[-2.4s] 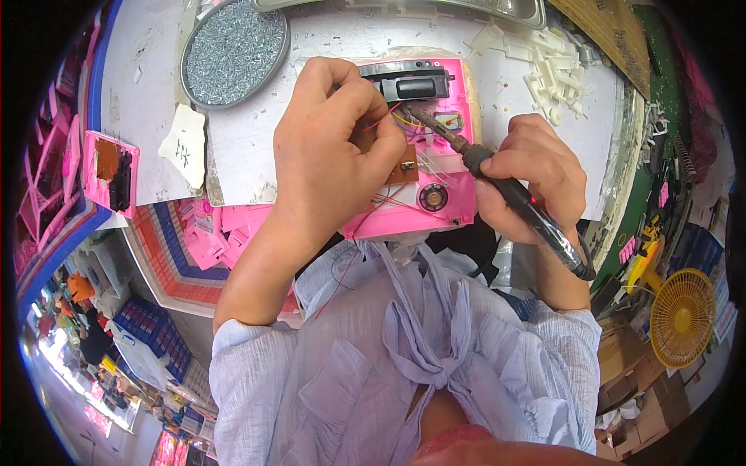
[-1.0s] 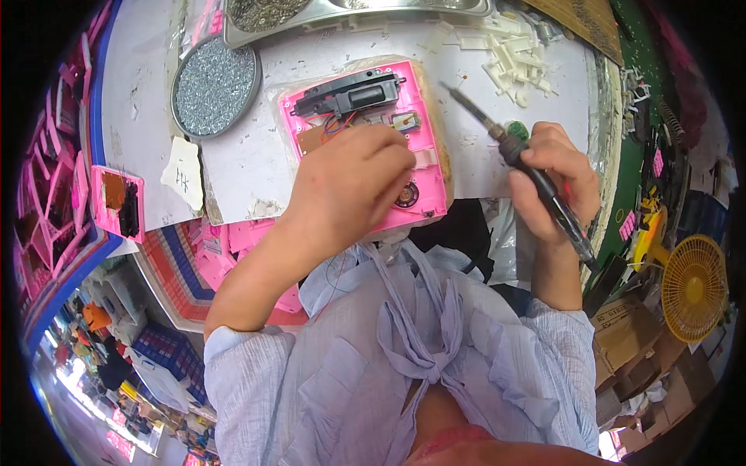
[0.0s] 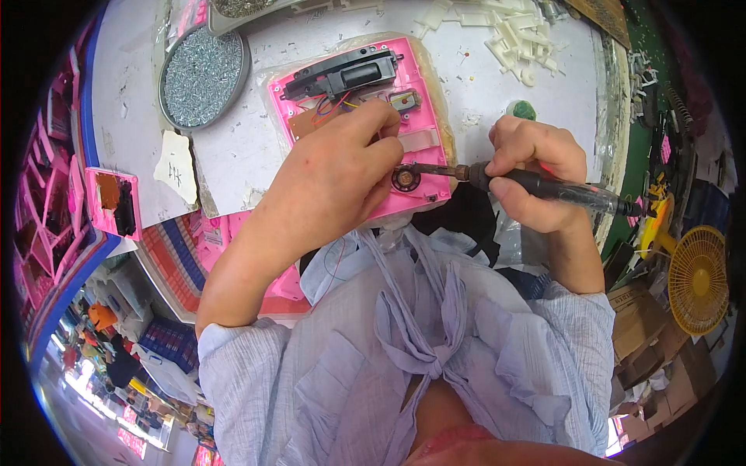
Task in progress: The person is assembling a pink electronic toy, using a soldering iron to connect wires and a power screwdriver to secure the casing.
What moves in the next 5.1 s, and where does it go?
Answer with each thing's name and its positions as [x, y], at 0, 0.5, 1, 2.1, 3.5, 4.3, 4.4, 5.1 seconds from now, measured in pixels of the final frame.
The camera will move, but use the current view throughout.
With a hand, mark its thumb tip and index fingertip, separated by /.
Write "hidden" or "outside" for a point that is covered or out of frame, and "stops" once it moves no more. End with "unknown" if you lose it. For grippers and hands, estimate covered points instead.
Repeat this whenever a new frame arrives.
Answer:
black soldering iron: [527, 185] [526, 180] [531, 181] [526, 185] [577, 201] [641, 199] [641, 198] [699, 202]
left hand: [382, 173]/[389, 158] [384, 175]/[392, 157] [381, 174]/[388, 158] [385, 178]/[388, 169] [400, 192]/[408, 175] [352, 121]/[341, 88] [335, 116]/[320, 93] [350, 106]/[365, 89]
right hand: [491, 187]/[496, 170] [487, 183]/[491, 166] [506, 181]/[512, 166] [487, 186]/[496, 168] [563, 197]/[569, 186] [649, 200]/[648, 192] [648, 198]/[648, 189] [702, 193]/[701, 191]

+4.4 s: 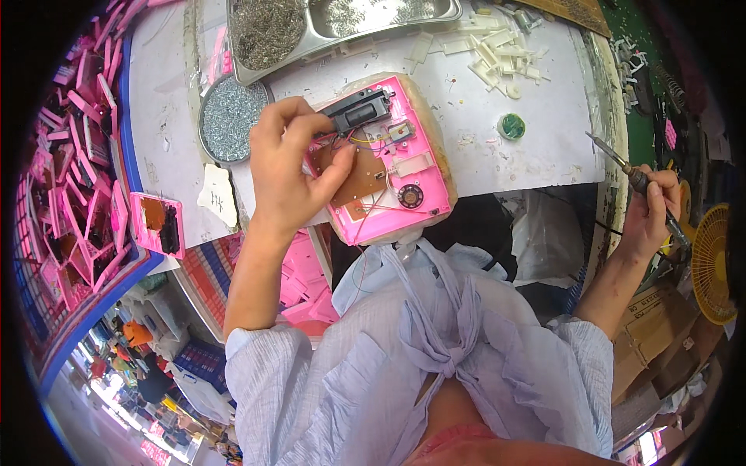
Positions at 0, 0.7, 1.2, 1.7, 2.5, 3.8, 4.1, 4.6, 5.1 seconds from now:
black soldering iron: [643, 188] [707, 179] hidden hidden hidden hidden hidden hidden hidden
pink plastic back cover: hidden hidden hidden hidden hidden hidden hidden [214, 244] [347, 56]
left hand: [346, 149]/[331, 131] [359, 140]/[368, 125] [367, 161]/[373, 148] [385, 142]/[391, 123] [396, 128]/[387, 118] outside unknown
right hand: [651, 185]/[650, 177] [709, 168]/[707, 167] [588, 126]/[591, 107] [416, 128]/[429, 124] [419, 129]/[428, 125] [424, 149]/[433, 139] [419, 142]/[429, 128] [429, 88]/[432, 26] [454, 33]/[418, 11]

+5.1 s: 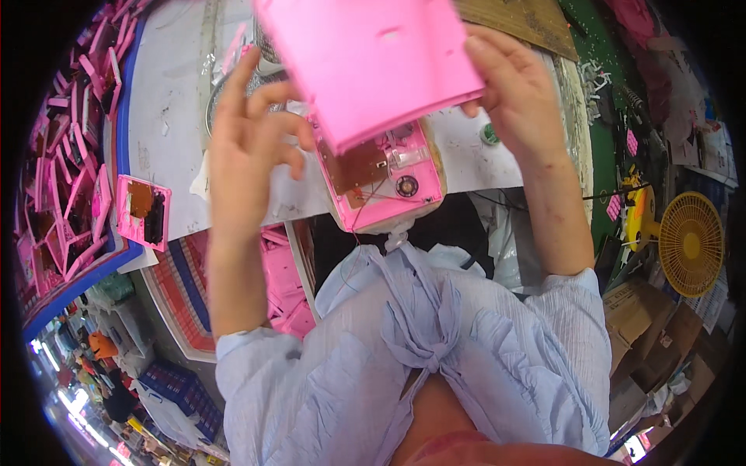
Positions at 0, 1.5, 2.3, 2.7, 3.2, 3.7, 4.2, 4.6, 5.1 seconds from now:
pink plastic back cover: [371, 58] [372, 158] stops
left hand: [255, 97]/[250, 56] [326, 211]/[319, 182] [239, 117]/[232, 124] [322, 142]/[307, 152] [337, 145]/[318, 153] [408, 152]/[400, 141] [235, 132]/[229, 133] [231, 122]/[223, 128] [225, 122]/[221, 125]
right hand: [460, 48]/[432, 31] [430, 178]/[404, 148] [250, 94]/[259, 87] [382, 84]/[384, 80] [398, 89]/[394, 81] [414, 82]/[407, 74] [252, 116]/[254, 114] [238, 104]/[243, 97] [452, 129]/[461, 123]

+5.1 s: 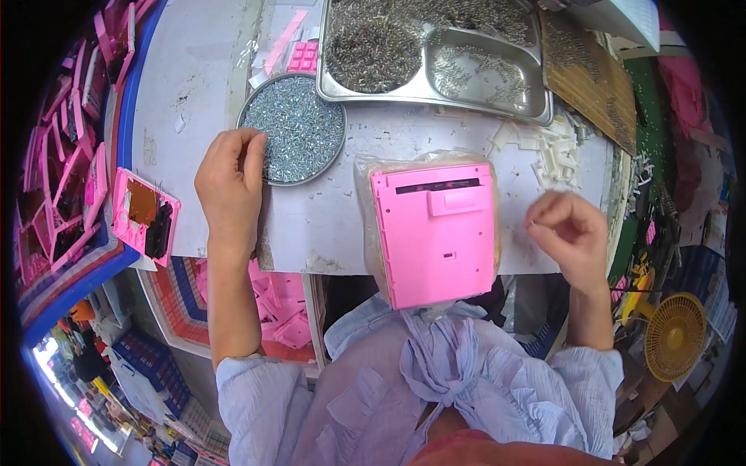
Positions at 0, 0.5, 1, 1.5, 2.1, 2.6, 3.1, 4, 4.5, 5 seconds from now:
gray power screwdriver: hidden hidden hidden hidden [609, 397] [609, 364] [567, 391] [620, 292] [613, 184] [552, 349]
left hand: [260, 140]/[254, 141] [285, 188]/[282, 187] [355, 273]/[346, 276] [449, 293]/[453, 289] [458, 295]/[456, 291] [429, 254]/[407, 260] [443, 269]/[434, 265] [448, 275]/[431, 273] [448, 279]/[435, 276] [413, 255]/[406, 247]
right hand: [527, 232]/[538, 230] [485, 268]/[487, 259] [509, 248]/[515, 224] unknown

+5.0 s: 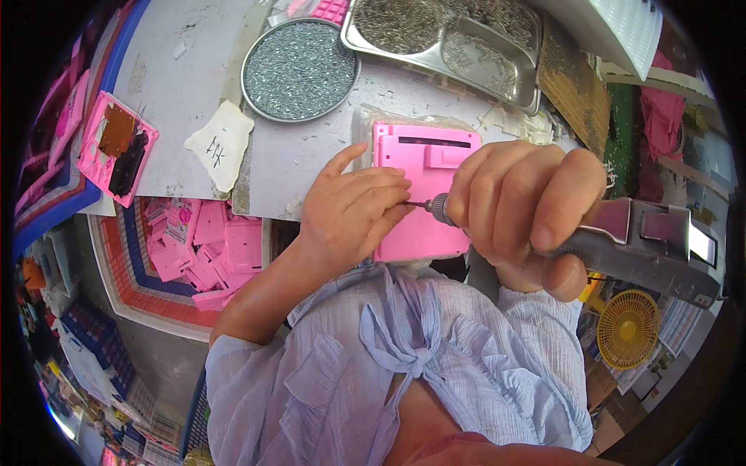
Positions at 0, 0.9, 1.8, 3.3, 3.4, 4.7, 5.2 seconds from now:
gray power screwdriver: [589, 235] [539, 121] [543, 260] [542, 344] [543, 346] [486, 340] [616, 308]
left hand: [403, 207]/[402, 195] [304, 72]/[288, 78] [380, 196]/[379, 186] [310, 71]/[302, 67] [310, 69]/[302, 66] [376, 238]/[398, 212] [389, 234]/[436, 209]
right hand: [568, 312]/[551, 239] [404, 128]/[438, 120] [522, 285]/[493, 204] [499, 357]/[504, 288] [501, 356]/[504, 288] [380, 335]/[407, 305] [594, 301]/[591, 259]

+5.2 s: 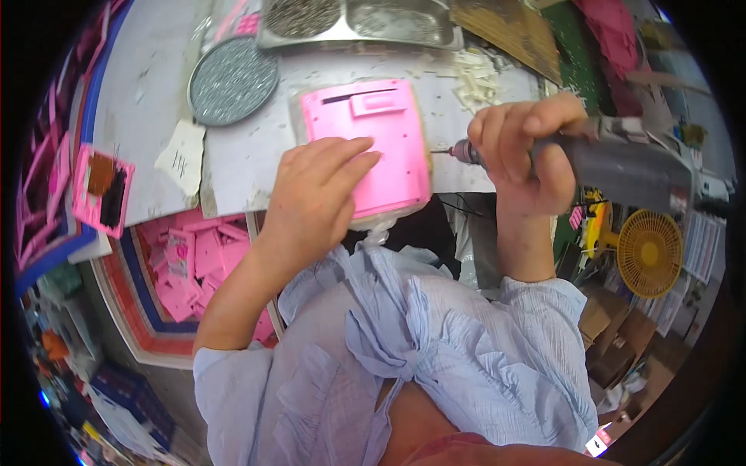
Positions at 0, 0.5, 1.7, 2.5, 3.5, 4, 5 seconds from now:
gray power screwdriver: [589, 163] [546, 106] [550, 42] [570, 27] hidden hidden hidden
pink toy casing with circuit board: [103, 190] [103, 190] [103, 190] [112, 140] [372, 131] [361, 144] [365, 150]
left hand: [340, 195]/[374, 154] [371, 182]/[392, 152] [152, 241]/[153, 239] [97, 180]/[105, 183] [336, 92]/[375, 36] [348, 219]/[358, 201] [376, 224]/[383, 194]
right hand: [555, 163]/[528, 120] [463, 96]/[468, 97] [531, 21]/[511, 4] [541, 35]/outside [406, 107]/[373, 90] [408, 139]/[419, 94] [424, 195]/[442, 139]

